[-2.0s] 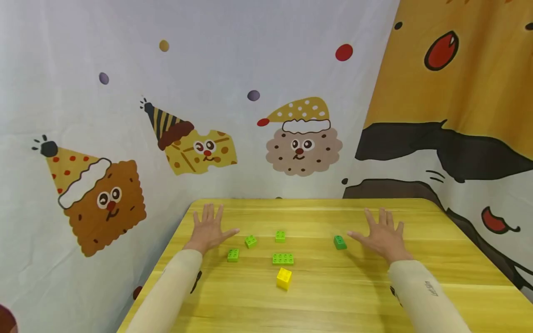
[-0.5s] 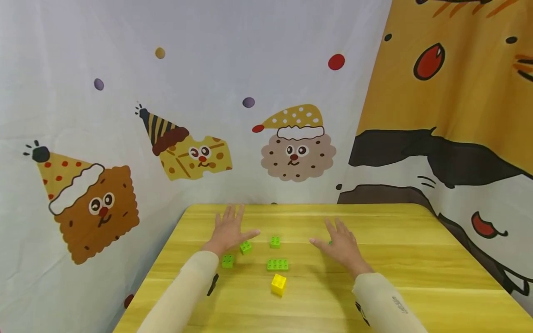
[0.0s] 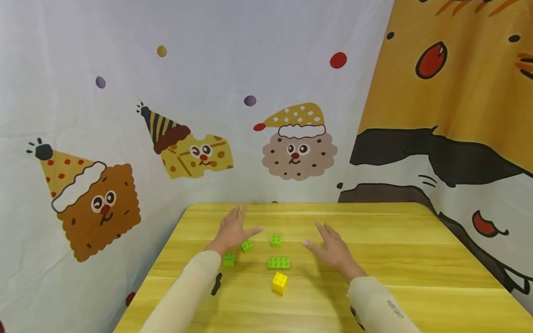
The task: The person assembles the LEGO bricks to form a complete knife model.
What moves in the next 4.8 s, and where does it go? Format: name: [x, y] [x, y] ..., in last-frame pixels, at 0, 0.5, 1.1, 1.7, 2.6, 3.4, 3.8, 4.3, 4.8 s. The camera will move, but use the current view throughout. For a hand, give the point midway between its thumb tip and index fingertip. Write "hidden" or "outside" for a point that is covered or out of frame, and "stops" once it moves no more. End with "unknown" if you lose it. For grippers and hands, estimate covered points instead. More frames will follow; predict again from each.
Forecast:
yellow square brick: [280, 282] [280, 282] [280, 282] [280, 282] [279, 283] [282, 280] [289, 275] [297, 269] [297, 266]
right hand: [312, 233] [304, 239] [296, 251] [287, 266] [282, 282] [283, 282] [290, 278] [300, 273] [300, 269]

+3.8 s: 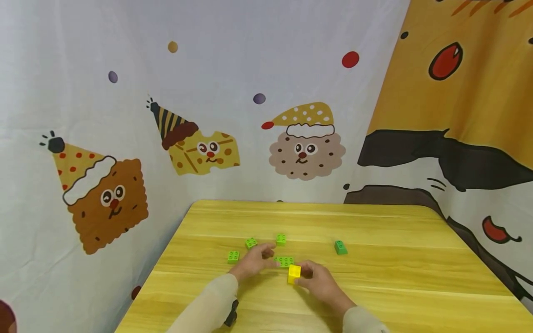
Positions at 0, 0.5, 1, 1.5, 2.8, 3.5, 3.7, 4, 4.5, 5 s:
yellow square brick: [294, 274] [302, 268] stops
long lime green brick: [283, 262] [283, 263] [283, 263] [284, 262] [281, 249] [295, 251] [297, 252] [297, 253] [300, 259] [302, 260]
left hand: [279, 256] [281, 261] [282, 265] [282, 265] [280, 251] [294, 254] [295, 255] [296, 257] [299, 262] [302, 265]
right hand: [295, 277] [305, 273] stops

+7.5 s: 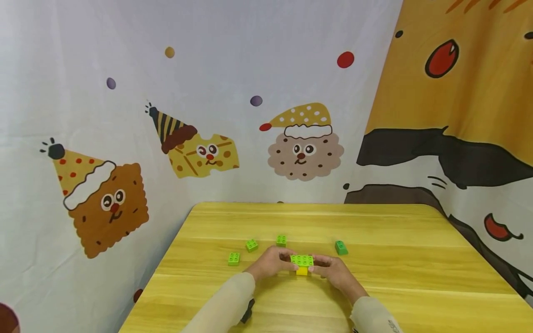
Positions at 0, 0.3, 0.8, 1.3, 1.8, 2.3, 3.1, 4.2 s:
left hand: [301, 264] [301, 263] [301, 263] [297, 261] [291, 256] [278, 250] [251, 239] [234, 247]

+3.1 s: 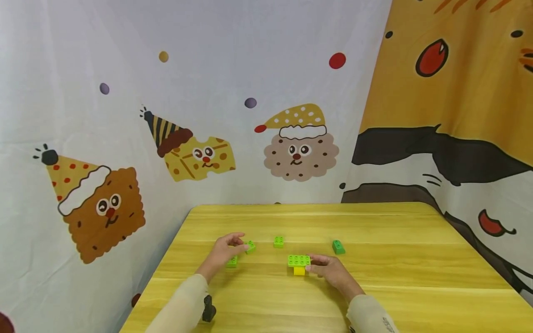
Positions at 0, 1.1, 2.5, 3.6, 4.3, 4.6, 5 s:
lime green square brick: [232, 262] [232, 262] [232, 261] [232, 261] [235, 249] [242, 243] [251, 239]
left hand: [248, 241] [231, 249] [231, 262] [232, 263] [236, 251] [242, 246] [253, 240]

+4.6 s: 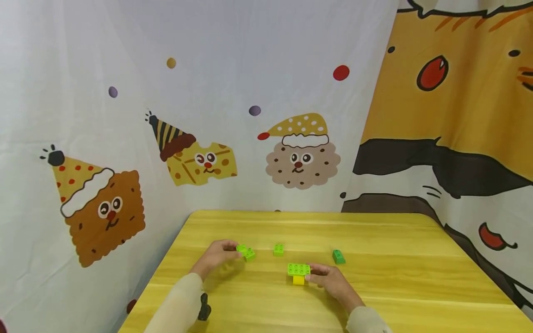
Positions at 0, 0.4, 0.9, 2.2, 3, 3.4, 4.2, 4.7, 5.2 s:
lime green square brick: [242, 250] [251, 246] [261, 241] [286, 248] [296, 258] [297, 262] stops
left hand: [242, 252] [253, 247] [263, 243] [288, 250] [298, 261] [299, 264] stops

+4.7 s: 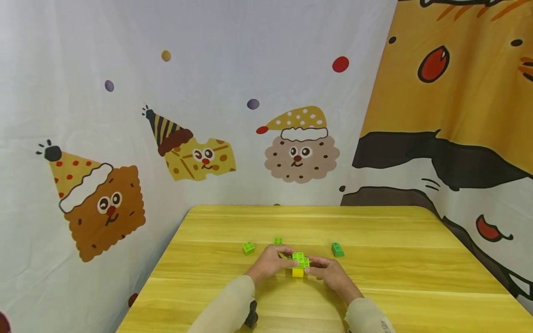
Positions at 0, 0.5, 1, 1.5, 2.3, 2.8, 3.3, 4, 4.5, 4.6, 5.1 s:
left hand: [300, 260] [300, 260] [300, 261] [300, 260] [289, 250] [274, 238] [257, 229] [246, 238] [247, 246] stops

